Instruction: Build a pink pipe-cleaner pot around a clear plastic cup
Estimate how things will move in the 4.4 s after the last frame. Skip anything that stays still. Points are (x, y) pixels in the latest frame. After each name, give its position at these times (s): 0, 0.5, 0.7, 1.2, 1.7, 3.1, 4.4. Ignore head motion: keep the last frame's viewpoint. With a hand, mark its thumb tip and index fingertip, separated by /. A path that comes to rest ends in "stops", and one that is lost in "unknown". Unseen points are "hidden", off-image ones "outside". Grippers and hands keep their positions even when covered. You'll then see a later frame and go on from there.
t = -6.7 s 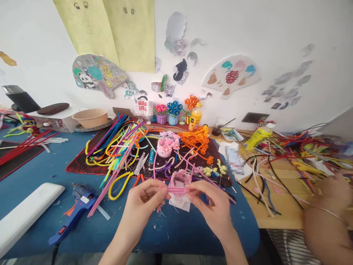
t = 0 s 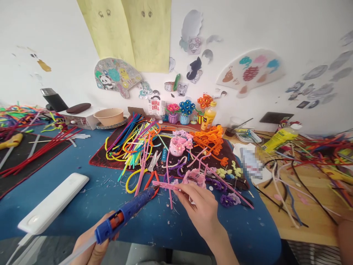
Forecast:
short pink pipe-cleaner strip: (166, 185) (167, 185) (168, 186) (198, 188) (233, 199) (221, 192) (213, 192)
plastic cup covered in pink pipe cleaners: (194, 180) (194, 180) (194, 180) (194, 180) (194, 180) (197, 174) (202, 180)
blue hot glue gun: hidden hidden hidden (107, 191) (117, 189) stops
right hand: (179, 190)/(175, 190) (180, 189)/(176, 191) (181, 191)/(177, 191) (208, 194)/(205, 195) (249, 216)/(247, 212) (241, 202)/(233, 204) (225, 191)/(218, 196)

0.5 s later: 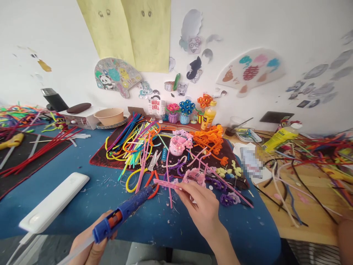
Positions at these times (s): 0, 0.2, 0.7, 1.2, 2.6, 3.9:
short pink pipe-cleaner strip: (167, 184) (168, 185) (197, 187) (232, 198) (221, 191) (212, 191)
plastic cup covered in pink pipe cleaners: (194, 178) (194, 178) (194, 178) (194, 178) (197, 173) (202, 179)
blue hot glue gun: hidden hidden (107, 191) (117, 188) stops
right hand: (180, 188)/(176, 190) (180, 190)/(176, 190) (208, 193)/(205, 194) (248, 215)/(246, 211) (240, 201)/(232, 203) (225, 190)/(217, 195)

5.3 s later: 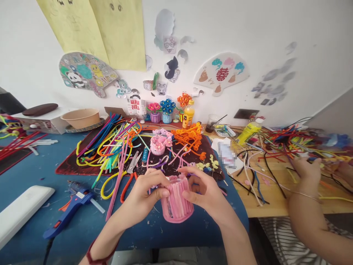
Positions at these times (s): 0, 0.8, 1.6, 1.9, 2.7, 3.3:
short pink pipe-cleaner strip: (182, 196) (177, 190) hidden hidden hidden hidden
plastic cup covered in pink pipe cleaners: (176, 199) (171, 191) (172, 186) (172, 184) (172, 179) (177, 179)
left hand: (173, 191)/(169, 198) (174, 178)/(170, 185) (175, 172)/(170, 181) (174, 174)/(169, 180) (171, 166)/(166, 175) (175, 168)/(174, 168)
right hand: (180, 193)/(179, 173) (172, 187)/(175, 186) (174, 171)/(175, 176) (172, 174)/(176, 175) (172, 178)/(169, 165) (187, 187)/(177, 153)

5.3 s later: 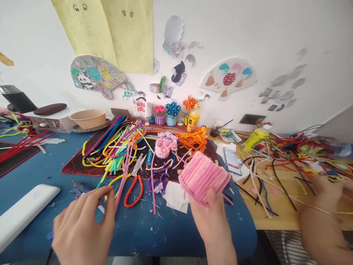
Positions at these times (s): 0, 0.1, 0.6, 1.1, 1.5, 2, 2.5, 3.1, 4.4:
plastic cup covered in pink pipe cleaners: (203, 179) (196, 177) (180, 180) (179, 179) (195, 186) (196, 192) (192, 196) (190, 200) (185, 201)
blue hot glue gun: (82, 193) (82, 193) (75, 206) (82, 199) stops
left hand: (109, 194)/(108, 190) (80, 210)/(79, 206) (78, 216)/(67, 223) (114, 207)/(114, 206) (132, 187)/(129, 190) (170, 192)/(184, 182) (177, 201)/(187, 190) (177, 208)/(186, 189) (184, 192)/(185, 193)
right hand: (211, 185)/(202, 157) (205, 184)/(190, 161) (181, 192)/(179, 166) (184, 192)/(180, 162) (197, 211)/(190, 165) (209, 206)/(190, 172) (207, 217)/(181, 175) (208, 215)/(181, 178) (197, 216)/(182, 174)

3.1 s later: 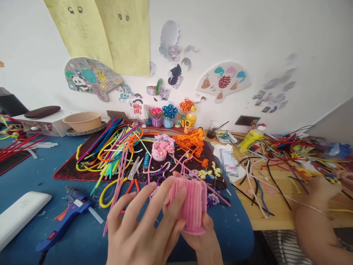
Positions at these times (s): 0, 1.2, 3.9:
plastic cup covered in pink pipe cleaners: (186, 205) (181, 206) (193, 194)
left hand: (173, 214)/(182, 193) (180, 197)/(181, 198) (116, 203)/(115, 196)
right hand: (204, 219)/(177, 181) (194, 222)/(179, 177) (171, 215)/(198, 176)

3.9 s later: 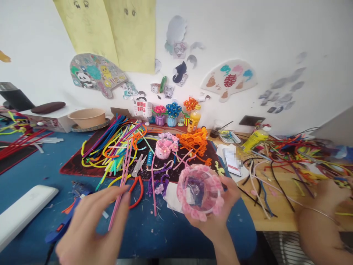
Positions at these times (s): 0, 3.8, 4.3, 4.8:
plastic cup covered in pink pipe cleaners: (200, 192) (147, 192) (147, 204) (144, 207)
blue hot glue gun: (78, 200) hidden hidden (116, 231)
right hand: (179, 213)/(205, 175) (154, 203)/(155, 178) (158, 207)/(151, 185) (156, 210)/(146, 190)

